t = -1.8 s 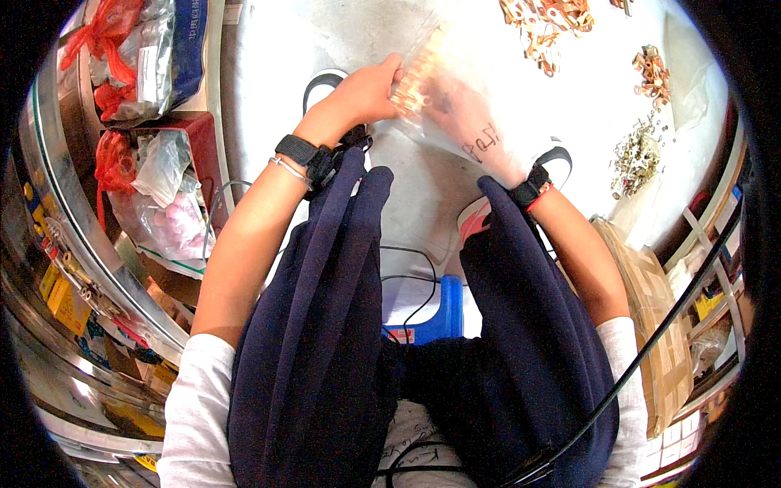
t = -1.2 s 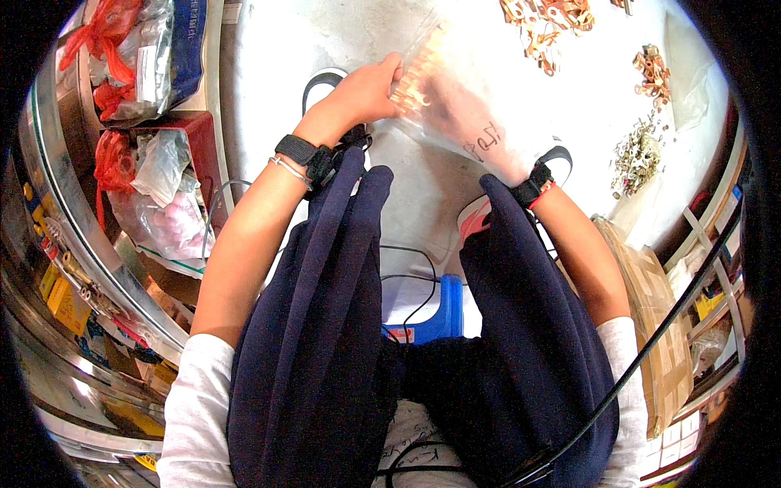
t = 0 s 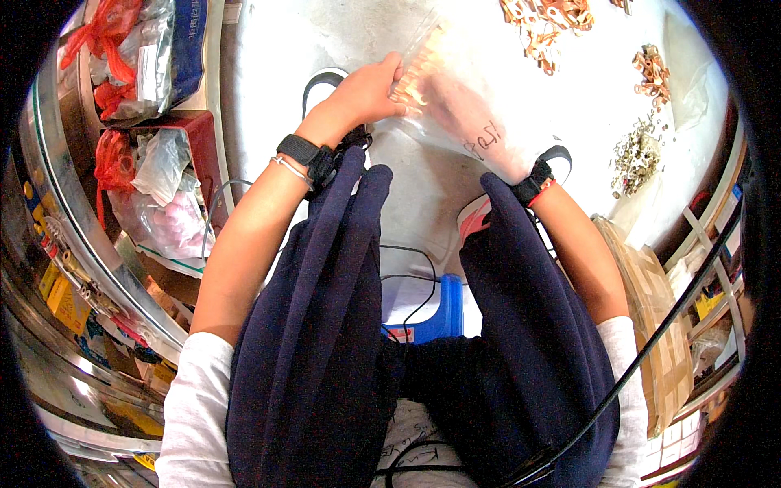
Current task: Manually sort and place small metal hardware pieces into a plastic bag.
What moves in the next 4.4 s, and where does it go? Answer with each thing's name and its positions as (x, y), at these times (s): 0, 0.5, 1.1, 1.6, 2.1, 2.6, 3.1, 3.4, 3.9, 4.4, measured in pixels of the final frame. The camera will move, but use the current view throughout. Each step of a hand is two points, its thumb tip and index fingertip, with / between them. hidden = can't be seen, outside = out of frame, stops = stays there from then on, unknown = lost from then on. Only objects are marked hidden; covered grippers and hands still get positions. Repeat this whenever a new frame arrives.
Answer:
small bunch of copper lugs: (545, 62) (545, 62) (545, 62) (545, 62) (547, 64) (550, 76) (560, 88) (558, 89) (546, 92) (538, 88)
left hand: (410, 110)/(395, 76) (408, 101)/(394, 76) (408, 99)/(394, 75) (410, 96)/(392, 76) (394, 101)/(389, 79) stops
right hand: (431, 104)/(428, 88) (426, 103)/(427, 86) (428, 103)/(424, 87) (554, 158)/(543, 149) (543, 71)/(555, 54) (554, 85)/(557, 85) (590, 86)/(585, 89) (582, 93)/(583, 90) (558, 90)/(556, 89) (538, 93)/(542, 86)

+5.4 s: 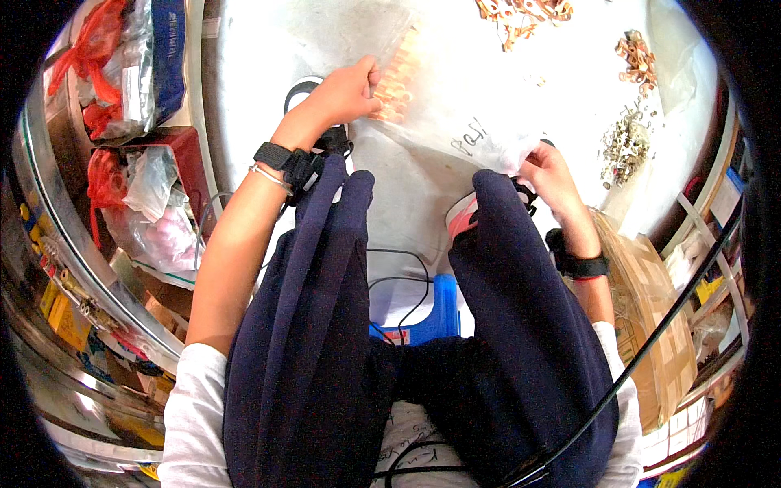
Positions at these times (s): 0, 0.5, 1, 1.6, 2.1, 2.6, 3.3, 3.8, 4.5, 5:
small bunch of copper lugs: (473, 93) (446, 100) hidden hidden hidden hidden hidden hidden hidden hidden
right hand: (510, 159)/(506, 159) (456, 118)/(441, 106) (437, 114)/(421, 103) (420, 92)/(428, 98) (430, 94)/(428, 83) (438, 90)/(427, 84) (431, 80)/(421, 74) (422, 86)/(415, 77) (464, 122)/(457, 111) (554, 83)/(562, 71)

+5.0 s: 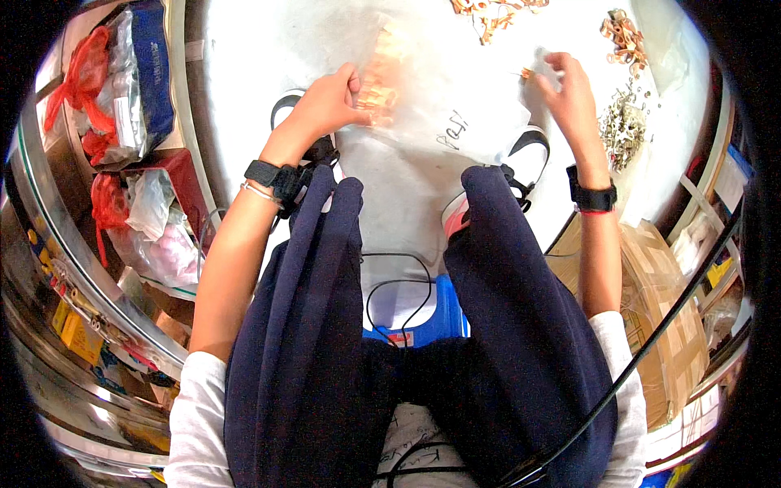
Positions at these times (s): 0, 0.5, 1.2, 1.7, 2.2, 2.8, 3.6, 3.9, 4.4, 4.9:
left hand: (368, 120)/(352, 90) (367, 120)/(353, 91) (373, 115)/(359, 87) (374, 113)/(361, 86) (374, 113)/(361, 85) (376, 112)/(360, 85) (362, 106)/(358, 84) (359, 102)/(357, 78) stops
right hand: (539, 72)/(546, 59) (523, 86)/(527, 81) (503, 140)/(493, 141) (445, 86)/(431, 82) (415, 82)/(413, 85) (403, 68)/(410, 70) (417, 88)/(410, 77) (419, 92)/(406, 80) (422, 106)/(411, 84) (425, 111)/(411, 97)

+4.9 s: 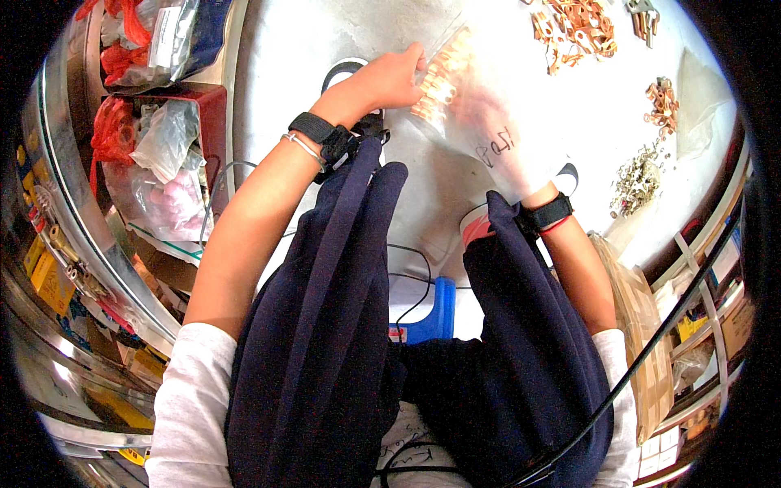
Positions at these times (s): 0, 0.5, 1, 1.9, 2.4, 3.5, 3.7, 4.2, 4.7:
left hand: (415, 88)/(419, 66) (410, 73)/(418, 63) (412, 67)/(419, 60) (413, 79)/(417, 64) (412, 78)/(417, 62) (404, 101)/(421, 71) (409, 101)/(421, 68) (409, 106)/(422, 70) (415, 107)/(421, 71)
right hand: (475, 117)/(464, 99) (468, 116)/(456, 93) (476, 127)/(445, 102) (476, 119)/(457, 97) (469, 126)/(463, 110) (470, 114)/(444, 108) (473, 122)/(452, 110) (483, 114)/(453, 105) (480, 123)/(465, 102)

